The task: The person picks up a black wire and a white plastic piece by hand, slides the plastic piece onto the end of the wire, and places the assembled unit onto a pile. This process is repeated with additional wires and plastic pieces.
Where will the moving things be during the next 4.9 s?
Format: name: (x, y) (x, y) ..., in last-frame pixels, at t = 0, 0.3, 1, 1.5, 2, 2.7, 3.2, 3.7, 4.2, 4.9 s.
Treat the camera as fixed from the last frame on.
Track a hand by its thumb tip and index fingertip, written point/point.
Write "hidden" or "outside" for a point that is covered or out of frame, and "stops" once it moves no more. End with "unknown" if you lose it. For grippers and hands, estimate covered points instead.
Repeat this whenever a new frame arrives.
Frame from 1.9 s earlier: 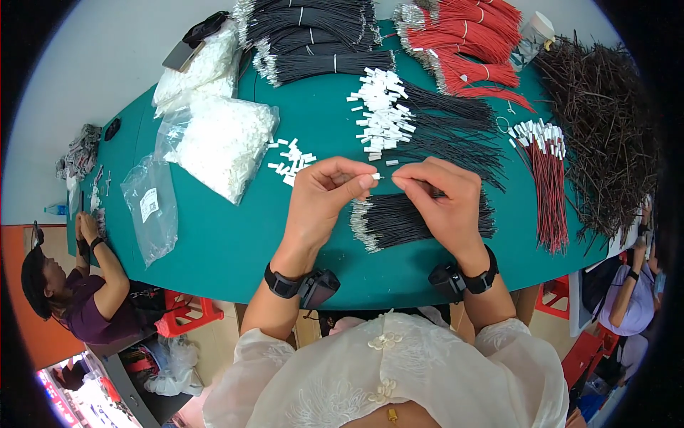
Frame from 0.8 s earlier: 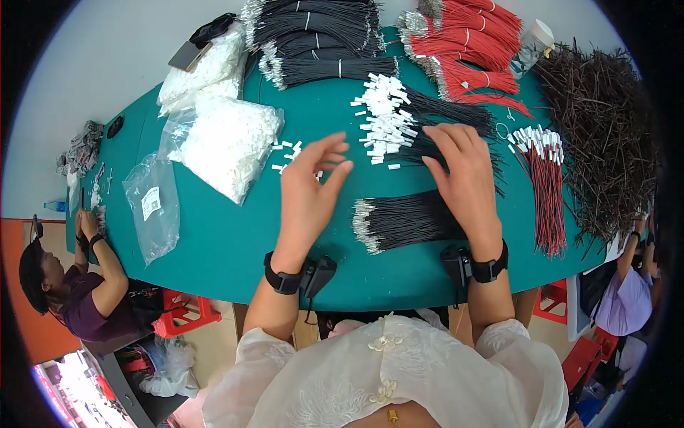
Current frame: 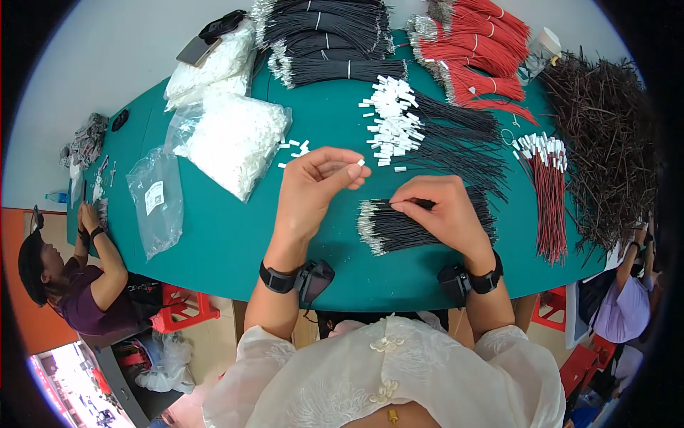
small heap of white plastic pieces: (295, 150) (295, 150) (295, 150) (295, 150) (295, 150) (295, 150) (295, 150) (295, 150) (295, 150) (307, 165)
black wire: (423, 204) (431, 200) (441, 189) (441, 193) (437, 198) (434, 202) (431, 202) hidden hidden hidden
white plastic piece: (360, 163) (366, 164) (376, 172) (375, 172) (379, 175) (385, 182) (385, 185) hidden hidden hidden
left hand: (357, 167)/(360, 157) (365, 169)/(369, 152) (370, 174)/(377, 161) (369, 173)/(372, 160) (372, 175)/(375, 163) (380, 183)/(383, 175) (381, 185)/(385, 177) (354, 155)/(355, 143) (374, 161)/(373, 145) (315, 155)/(281, 139)
right hand: (400, 208)/(399, 203) (403, 202)/(403, 195) (414, 182)/(415, 173) (416, 183)/(416, 172) (414, 186)/(413, 177) (409, 190)/(407, 183) (405, 190)/(404, 183) (435, 144)/(437, 128) (403, 203)/(403, 182) (402, 207)/(406, 188)

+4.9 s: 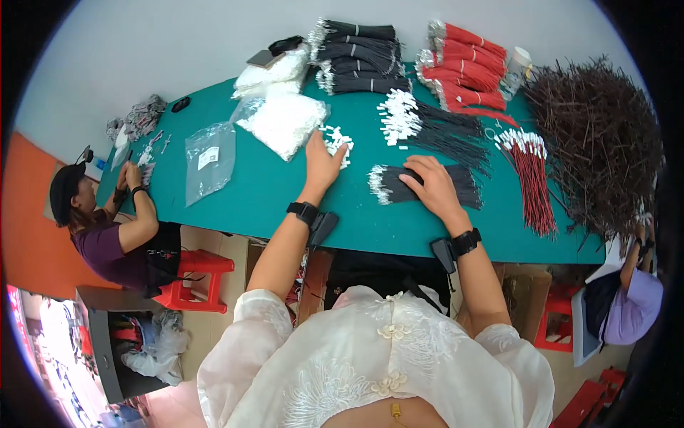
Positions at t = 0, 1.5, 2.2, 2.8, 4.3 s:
small heap of white plastic pieces: (338, 143) (343, 150) (349, 144) (353, 134) (353, 134)
left hand: (344, 144)/(320, 131) (342, 122)/(332, 112) (362, 160)/(346, 123) (341, 160)/(324, 139) (346, 156)/(339, 150)
right hand: (404, 178)/(409, 166) (406, 181)/(410, 171) (409, 182)/(411, 172) (409, 182)/(412, 173) (406, 186)/(406, 181)

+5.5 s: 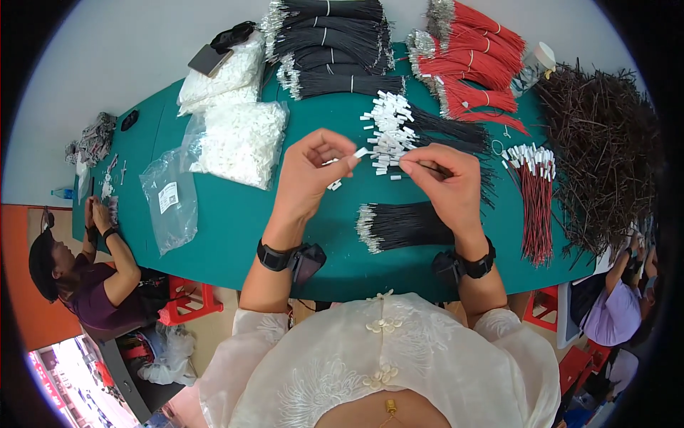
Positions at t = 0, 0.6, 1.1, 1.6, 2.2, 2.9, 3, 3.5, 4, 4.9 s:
black wire: (436, 169) (445, 144) (431, 149) (437, 157) (441, 152) stops
white plastic piece: (360, 153) (376, 126) (390, 140) (383, 134) (375, 124) (377, 125) (378, 125) (378, 131) (379, 132) (380, 137)
left hand: (354, 158)/(353, 148) (369, 131)/(371, 124) (385, 141)/(394, 129) (382, 135)/(390, 127) (361, 122)/(367, 119) (364, 127)/(367, 117) (368, 129)/(369, 118) (373, 136)/(372, 121) (373, 135)/(375, 124) (371, 129)/(377, 133)
right hand: (403, 167)/(403, 159) (417, 140)/(419, 130) (404, 141)/(402, 130) (411, 142)/(413, 132) (413, 139)/(416, 135) (414, 142)/(417, 134) (416, 141)/(418, 135) (412, 143)/(417, 136) stops

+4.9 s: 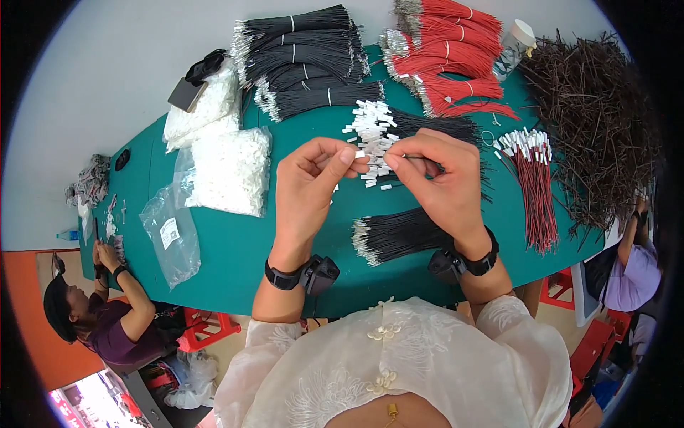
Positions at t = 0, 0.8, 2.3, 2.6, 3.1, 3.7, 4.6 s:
white plastic piece: (359, 154) (362, 158) (369, 153) (369, 154) (383, 144) hidden hidden
left hand: (348, 148)/(356, 150) (353, 153)/(357, 152) (358, 146)/(364, 151) (360, 146)/(365, 152) (350, 157)/(349, 160) (334, 189)/(331, 179) (347, 160)/(353, 146)
right hand: (391, 160)/(393, 153) (388, 163)/(390, 156) (385, 154)/(383, 151) (385, 155)/(383, 150) (399, 152)/(399, 143) (386, 219)/(387, 213) (381, 162)/(381, 157)

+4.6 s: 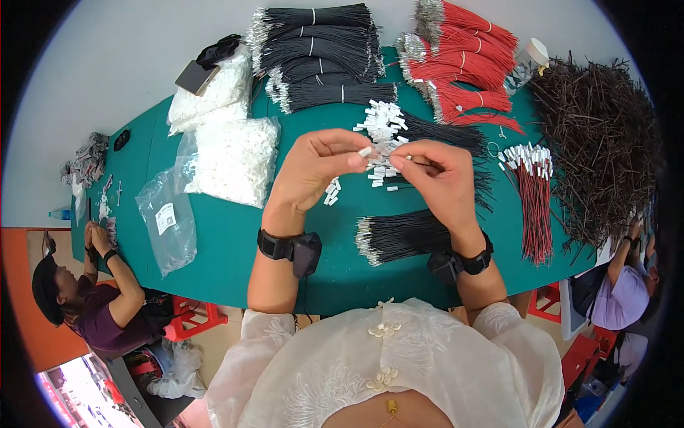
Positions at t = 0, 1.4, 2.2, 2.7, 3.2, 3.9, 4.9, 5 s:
white plastic piece: (364, 152) (366, 142) (375, 148) (381, 154) (378, 148) hidden hidden hidden
left hand: (360, 158)/(366, 145) (351, 134)/(358, 136) (364, 137)/(372, 143) (368, 141)/(378, 146) (367, 136)/(377, 143) (337, 166)/(336, 161) (347, 136)/(353, 128) (348, 137)/(355, 129)
right hand: (394, 163)/(394, 158) (405, 157)/(405, 148) (399, 159)/(400, 151) (395, 153)/(393, 145) (402, 155)/(401, 145) (386, 221)/(387, 216) (396, 216)/(397, 211) (395, 210)/(395, 206)

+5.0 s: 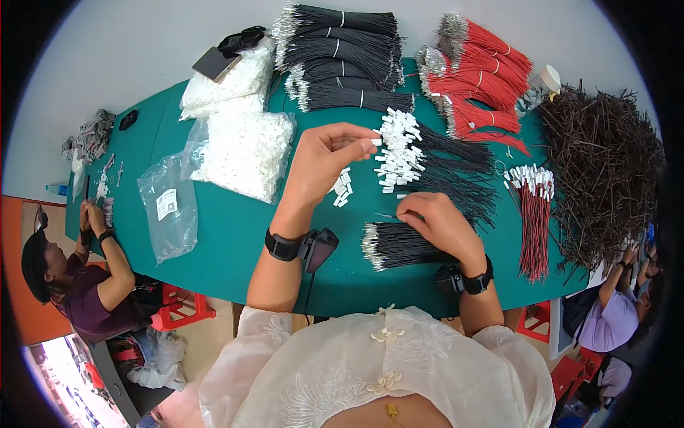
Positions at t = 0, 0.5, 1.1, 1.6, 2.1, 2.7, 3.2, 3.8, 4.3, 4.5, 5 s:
black wire: (416, 217) (449, 178) (444, 177) (447, 177) (445, 174) (446, 172) (443, 173) (439, 175) (436, 178) (435, 178) hidden
white plastic piece: (376, 141) (383, 151) (387, 158) (385, 156) (380, 150) (383, 147) (380, 149) (382, 157) (391, 164) (392, 163) hidden
left hand: (369, 141)/(375, 134) (378, 151)/(384, 144) (380, 157)/(385, 150) (378, 154)/(383, 147) (371, 148)/(377, 140) (376, 154)/(376, 136) (376, 156)/(377, 139) (380, 162)/(381, 150) (386, 167)/(387, 156) (384, 163)/(386, 154) (342, 167)/(340, 164)
right hand: (404, 218)/(404, 214) (418, 172)/(420, 168) (415, 168)/(414, 158) (419, 164)/(419, 159) stops

